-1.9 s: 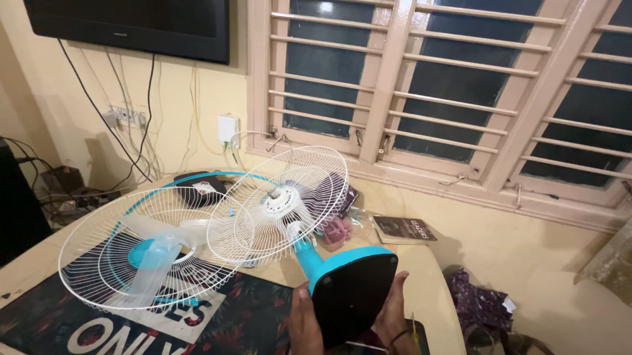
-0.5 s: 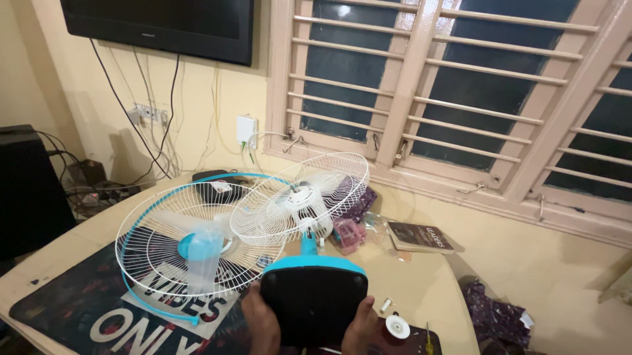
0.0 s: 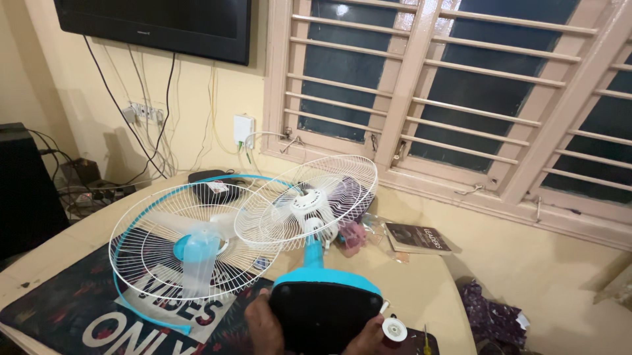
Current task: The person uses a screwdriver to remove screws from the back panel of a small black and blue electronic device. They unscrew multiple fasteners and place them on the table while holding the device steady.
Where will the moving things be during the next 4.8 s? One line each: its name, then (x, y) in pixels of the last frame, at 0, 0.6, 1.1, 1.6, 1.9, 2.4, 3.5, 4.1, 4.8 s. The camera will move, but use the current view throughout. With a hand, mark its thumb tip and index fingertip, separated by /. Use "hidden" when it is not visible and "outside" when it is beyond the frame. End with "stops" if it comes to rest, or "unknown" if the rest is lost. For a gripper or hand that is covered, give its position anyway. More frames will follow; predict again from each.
blue and white table fan with black base: (317, 270) (328, 271) (336, 269) (329, 265) (326, 264) (326, 263) (322, 269) (329, 265) (328, 267)
yellow-handled screwdriver: (427, 343) (427, 343) (427, 343) (427, 343) (427, 343) hidden (406, 313) (389, 328) (389, 319)
left hand: (263, 290)/(276, 297) (277, 280)/(290, 283) (286, 277)/(297, 282) (269, 273)/(287, 276) (270, 278)/(292, 277) (280, 297)/(285, 285) (266, 279)/(259, 258) (319, 277)/(318, 248) (321, 286)/(317, 262)
right hand: (390, 311)/(367, 297) (393, 317)/(369, 300) (397, 325)/(376, 307) (384, 316)/(379, 312) (380, 315)/(378, 309) (421, 323)/(437, 317) (399, 322)/(409, 308) (384, 335)/(395, 314) (382, 324)/(391, 301)

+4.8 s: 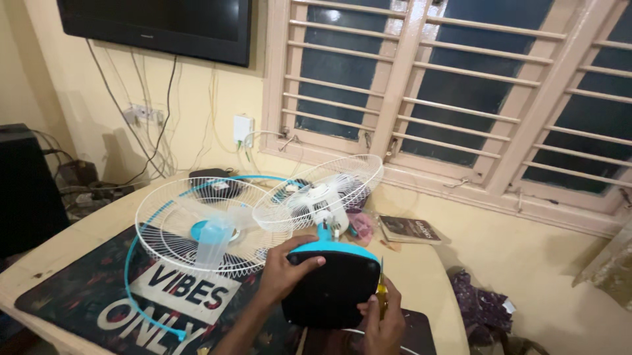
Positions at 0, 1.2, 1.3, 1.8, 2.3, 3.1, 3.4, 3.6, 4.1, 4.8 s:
yellow-handled screwdriver: (381, 291) (343, 306) (344, 307) (350, 311) (350, 304) (314, 301) (313, 299) stops
left hand: (322, 261)/(317, 241) (320, 265)/(316, 242) (320, 266)/(317, 242) (319, 263)/(315, 238) (321, 267)/(309, 241) (306, 260)/(302, 233) (309, 261)/(307, 239) stops
right hand: (375, 296)/(383, 276) (340, 312)/(346, 297) (342, 314)/(347, 299) (346, 319)/(356, 304) (346, 312)/(356, 297) (316, 311)/(322, 298) (315, 311)/(319, 291) (314, 310)/(317, 291) stops

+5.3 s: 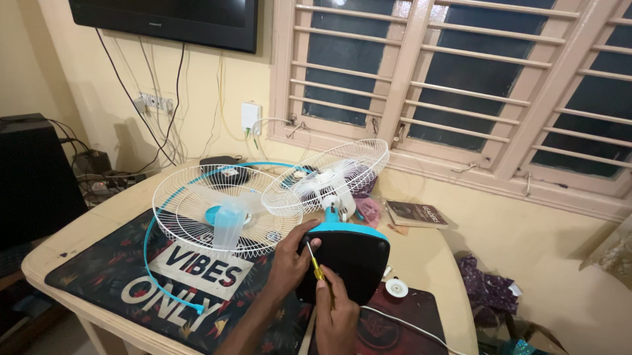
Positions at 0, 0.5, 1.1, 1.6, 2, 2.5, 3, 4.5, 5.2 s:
yellow-handled screwdriver: (318, 272) (317, 273) (317, 270) (315, 265) (313, 261) stops
left hand: (319, 240)/(317, 222) (320, 241)/(318, 221) (321, 242)/(318, 221) (322, 239)/(318, 219) (320, 244)/(318, 221) (318, 243)/(315, 221) (320, 242)/(315, 222) (335, 251)/(321, 222) (336, 252)/(323, 224)
right hand: (323, 284)/(324, 270) (319, 284)/(322, 269) (318, 279)/(321, 262) (314, 279)/(320, 259) (314, 284)/(320, 261) (316, 289)/(314, 260) (306, 286)/(315, 261) (315, 276)/(322, 257) (315, 280)/(319, 261)

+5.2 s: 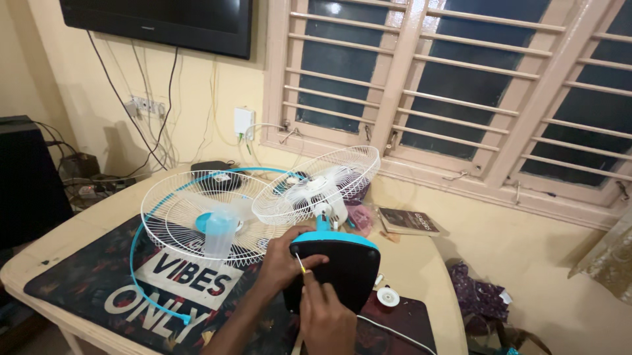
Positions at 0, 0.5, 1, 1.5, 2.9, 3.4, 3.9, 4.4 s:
yellow-handled screwdriver: (303, 270) (307, 282) (307, 283) (307, 282) (307, 274) (306, 267) (311, 283) (312, 283)
right hand: (304, 291)/(308, 271) (308, 291)/(298, 284) (308, 291)/(301, 283) (309, 294)/(301, 286) (306, 282)/(299, 279) (313, 293)/(315, 254) (312, 287)/(300, 285) (322, 283)/(300, 279)

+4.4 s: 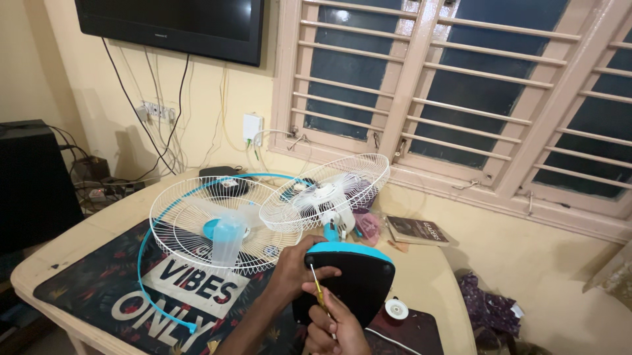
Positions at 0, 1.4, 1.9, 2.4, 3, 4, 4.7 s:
yellow-handled screwdriver: (319, 292) (317, 279) (315, 273) (322, 293) (319, 294) (318, 293) (317, 287)
left hand: (339, 274)/(327, 245) (338, 270)/(324, 243) (339, 270)/(325, 242) (323, 272)/(321, 241) (320, 265)/(323, 241) stops
right hand: (330, 292)/(307, 287) (318, 289)/(311, 285) (321, 298)/(323, 260) (320, 307)/(316, 297) (322, 302)/(309, 296) (320, 299)/(308, 293) (318, 294)/(312, 287)

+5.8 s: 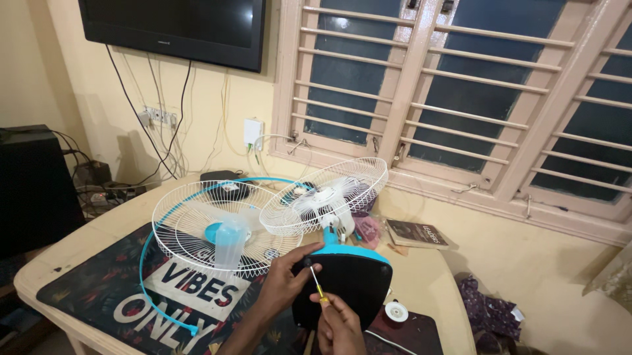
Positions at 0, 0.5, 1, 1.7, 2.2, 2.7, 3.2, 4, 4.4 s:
yellow-handled screwdriver: (321, 294) (320, 294) (318, 295) (317, 293) (317, 293) (317, 293) (315, 294) (315, 289) (312, 279)
right hand: (326, 304)/(314, 301) (322, 301)/(310, 295) (320, 304)/(310, 297) (317, 305)/(309, 296) (319, 304)/(315, 296) (317, 301)/(312, 295) (315, 303)/(307, 296) (317, 297)/(317, 284) (322, 309)/(323, 274)

